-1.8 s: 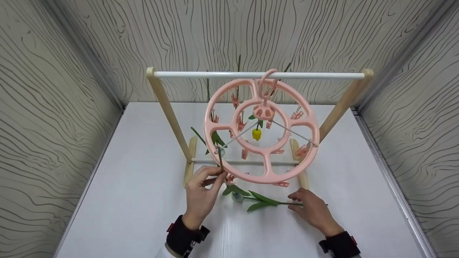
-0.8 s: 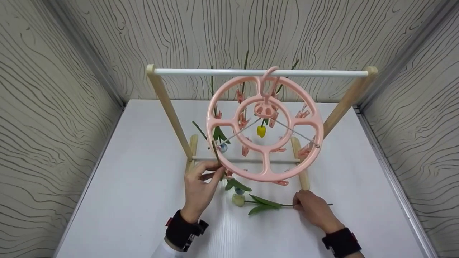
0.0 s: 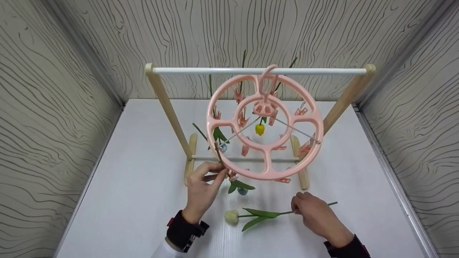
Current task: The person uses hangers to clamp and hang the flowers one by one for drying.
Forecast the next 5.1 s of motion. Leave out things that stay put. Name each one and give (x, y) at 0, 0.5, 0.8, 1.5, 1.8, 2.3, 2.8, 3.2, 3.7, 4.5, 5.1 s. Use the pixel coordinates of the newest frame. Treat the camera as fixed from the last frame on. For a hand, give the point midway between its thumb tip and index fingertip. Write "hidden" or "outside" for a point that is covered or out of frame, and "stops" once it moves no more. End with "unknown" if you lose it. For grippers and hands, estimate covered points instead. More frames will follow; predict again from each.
white tulip: (273, 214) (268, 213) (267, 211) (263, 207) stops
blue tulip: (230, 176) (243, 180) (283, 174) stops
left hand: (233, 175) (237, 179) (244, 186) (272, 214) stops
right hand: (301, 218) (296, 215) (294, 214) (286, 210) (281, 207) (279, 206) (315, 174) (320, 156) (308, 146) (302, 141) (307, 141)

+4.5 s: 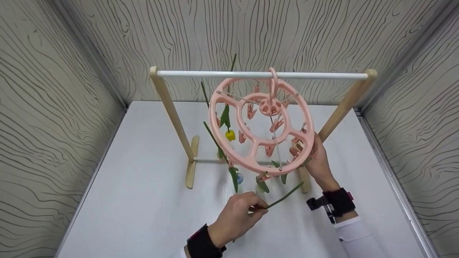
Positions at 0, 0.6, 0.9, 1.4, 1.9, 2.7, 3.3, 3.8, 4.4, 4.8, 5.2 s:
pink round clip hanger: (263, 123) (266, 122) (267, 125) (271, 126) (272, 129) (268, 132) stops
white tulip: (265, 208) (266, 208) (265, 209) (266, 206) (263, 199) (257, 191) (254, 190) (251, 192) (254, 196) (258, 197) (259, 197)
left hand: (273, 217) (274, 217) (274, 218) (274, 215) (270, 208) (266, 199) (261, 199) (259, 201) (262, 202) (267, 203) (268, 201)
right hand: (303, 145) (308, 145) (307, 154) (304, 167) (295, 179) (286, 189) (277, 193) (275, 195) stops

